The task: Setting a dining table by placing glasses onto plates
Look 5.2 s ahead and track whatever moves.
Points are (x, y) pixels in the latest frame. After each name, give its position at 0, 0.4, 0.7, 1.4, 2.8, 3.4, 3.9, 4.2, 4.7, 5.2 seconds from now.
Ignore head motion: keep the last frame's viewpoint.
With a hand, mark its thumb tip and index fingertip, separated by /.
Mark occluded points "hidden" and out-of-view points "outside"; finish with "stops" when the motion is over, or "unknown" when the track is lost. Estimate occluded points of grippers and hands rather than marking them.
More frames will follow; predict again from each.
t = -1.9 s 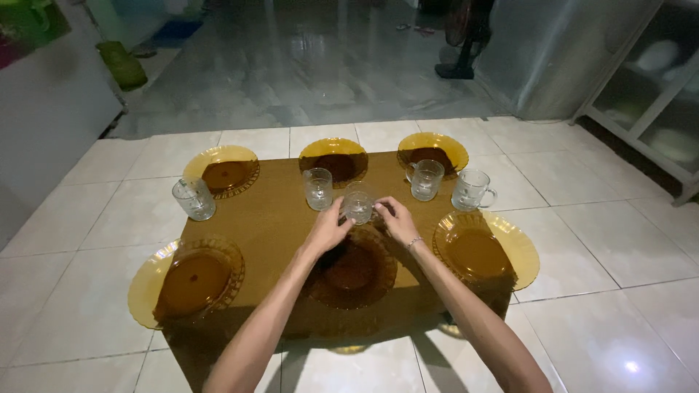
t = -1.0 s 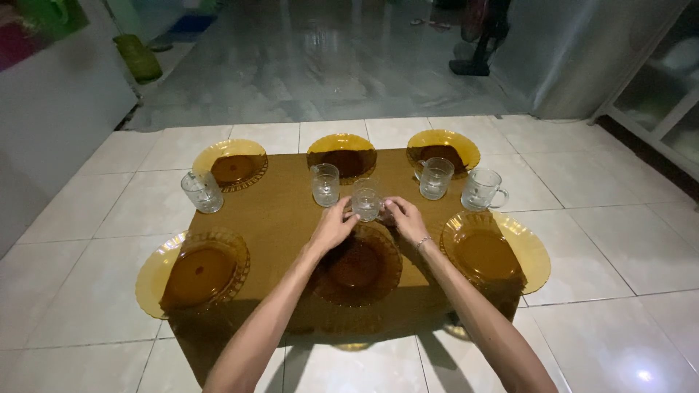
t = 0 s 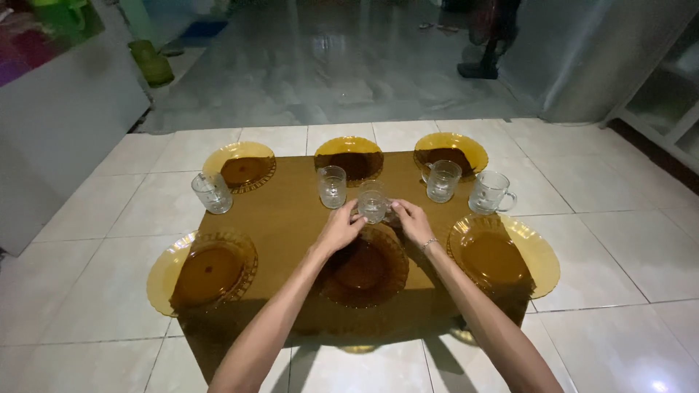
clear glass mug: (372, 203) (373, 203) (375, 199) (375, 147) (375, 147) (375, 147) (375, 147) (375, 147) hidden hidden
left hand: (368, 220)/(360, 200) (368, 220)/(360, 200) (365, 213)/(359, 195) (313, 165)/(322, 146) unknown
right hand: (393, 201)/(388, 199) (391, 201)/(386, 198) (398, 199)/(394, 195) (441, 195)/(440, 184) outside unknown

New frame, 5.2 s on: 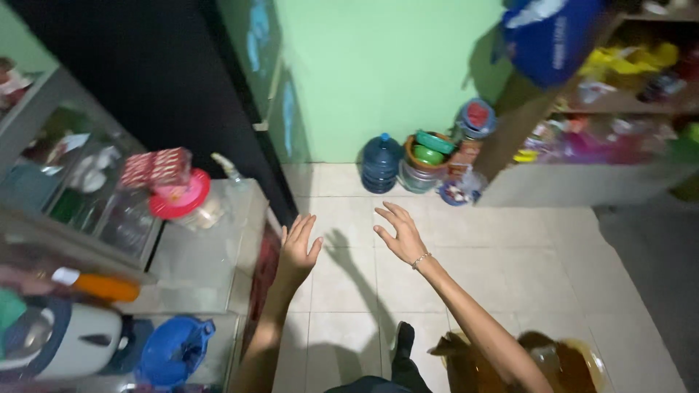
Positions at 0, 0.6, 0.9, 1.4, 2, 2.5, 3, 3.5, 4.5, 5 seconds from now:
left hand: (321, 240)/(315, 218) (284, 225)/(271, 208) (281, 221)/(266, 204) (229, 265)/(207, 254) (142, 346)/(109, 342) outside outside outside outside outside
right hand: (375, 227)/(375, 210) (327, 198)/(320, 181) (310, 192)/(300, 178) (246, 230)/(230, 215) (168, 292)/(145, 282) (114, 348)/(80, 353) outside outside outside outside

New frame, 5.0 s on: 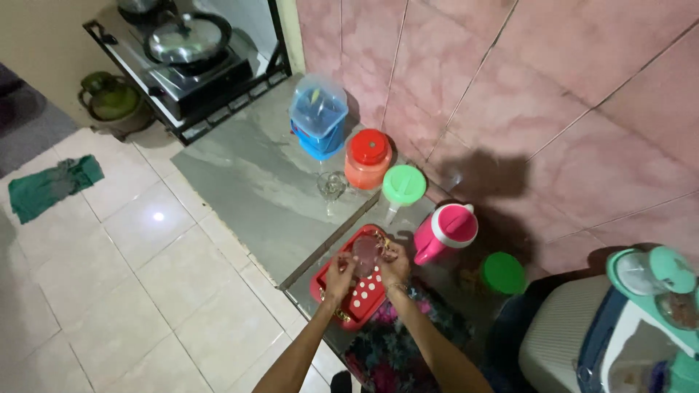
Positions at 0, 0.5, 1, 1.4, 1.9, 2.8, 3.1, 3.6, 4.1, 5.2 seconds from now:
clear glass mug: (366, 252) (382, 223) (427, 245) (447, 279) (525, 376) outside outside outside outside outside
mint green cloth: (684, 377) (684, 377) (684, 377) (684, 377) outside (590, 379) (530, 386) (484, 381) outside outside
left hand: (361, 257)/(354, 255) (393, 242)/(355, 216) (403, 270)/(390, 219) (415, 312)/(416, 298) (488, 368)/(489, 370) outside outside outside outside outside
right hand: (375, 258)/(385, 244) (407, 259)/(409, 233) (414, 281)/(448, 214) (420, 312)/(475, 248) outside outside outside outside outside outside

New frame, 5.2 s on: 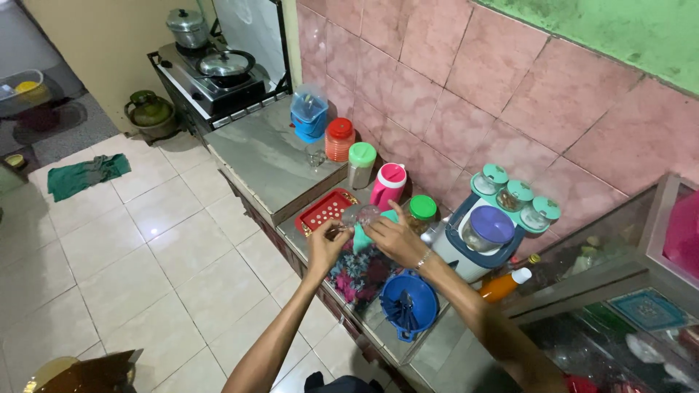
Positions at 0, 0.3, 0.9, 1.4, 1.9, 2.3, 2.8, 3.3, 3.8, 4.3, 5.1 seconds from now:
clear glass mug: (359, 218) (353, 222) (352, 211) (349, 215) (350, 216) (345, 218) (337, 205) (348, 210) (349, 208) (356, 209) (367, 210)
mint green cloth: (369, 233) (365, 211) (389, 203) (352, 197) (348, 193) (344, 199) (353, 210) (375, 218) (356, 203) (359, 207) (398, 193)
left hand: (355, 230)/(346, 226) (356, 230)/(347, 224) (346, 232)/(341, 223) (354, 232)/(351, 225) (351, 234)/(347, 228) (347, 235)/(343, 228) (337, 231)/(327, 219) (345, 227)/(338, 221) (349, 225)/(346, 212) (345, 223)/(340, 214) (355, 211)/(354, 217)
right hand: (372, 239)/(364, 230) (367, 221)/(349, 209) (396, 202)/(395, 182) (362, 210)/(350, 193) (358, 202)/(347, 186) (347, 224)/(337, 208) (362, 226)/(347, 211) (376, 221)/(368, 205) (369, 223)/(351, 213) (374, 227)/(351, 216) (400, 189)/(405, 168)

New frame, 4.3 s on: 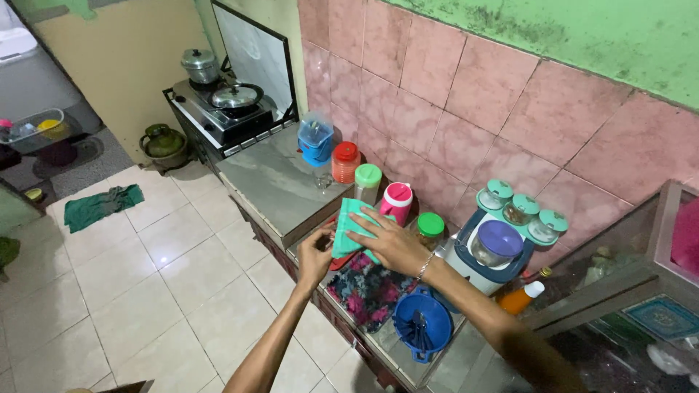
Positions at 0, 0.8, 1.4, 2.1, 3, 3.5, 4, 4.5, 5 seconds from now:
clear glass mug: (352, 228) (363, 229) (368, 230) hidden (354, 229) (361, 230) (362, 233) (359, 229) (357, 225)
mint green cloth: (354, 227) (391, 212) (380, 238) (353, 232) (374, 212) (365, 244) (368, 250) (351, 236) (388, 209)
left hand: (342, 243)/(337, 235) (351, 231)/(350, 237) (355, 240)/(353, 237) (333, 225)/(338, 231) (341, 233)/(343, 240) (352, 239)/(350, 238) (353, 242)/(346, 241) (355, 247)/(349, 240) (351, 243)/(346, 238)
right hand: (369, 246)/(346, 235) (394, 208)/(398, 187) (375, 245)/(366, 239) (363, 246)/(346, 222) (380, 221)/(372, 195) (370, 239)/(366, 239) (373, 244)/(368, 243) (359, 233)/(345, 226) (379, 222)/(390, 189)

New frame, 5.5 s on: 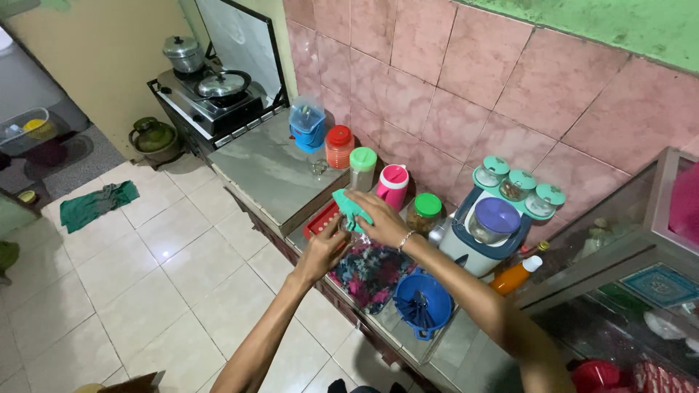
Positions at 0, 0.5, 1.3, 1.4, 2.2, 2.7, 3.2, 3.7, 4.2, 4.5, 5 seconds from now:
clear glass mug: (355, 225) (354, 227) (343, 222) (344, 221) (350, 226) (337, 197) (327, 194) (341, 215) (336, 221) (340, 226) (344, 232)
mint green cloth: (351, 207) (361, 214) (369, 226) (377, 222) (363, 214) (351, 211) (346, 219) (354, 221) (354, 214) (348, 224) (359, 214)
left hand: (354, 244)/(352, 237) (347, 240)/(343, 233) (345, 234)/(337, 228) (338, 237)/(332, 232) (332, 229)/(330, 226) (333, 215)/(340, 215) (330, 209)/(332, 218) (337, 235)/(337, 235) (339, 244)/(335, 238) (342, 248)/(340, 239) (341, 251)/(338, 247)
right hand: (355, 218)/(343, 196) (364, 214)/(351, 199) (366, 226)/(363, 207) (373, 226)/(371, 208) (365, 210)/(356, 197) (342, 233)/(328, 228) (357, 231)/(340, 222) (350, 231)/(344, 225) (356, 237)/(341, 213) (358, 230)/(343, 214) (359, 216)/(358, 196)

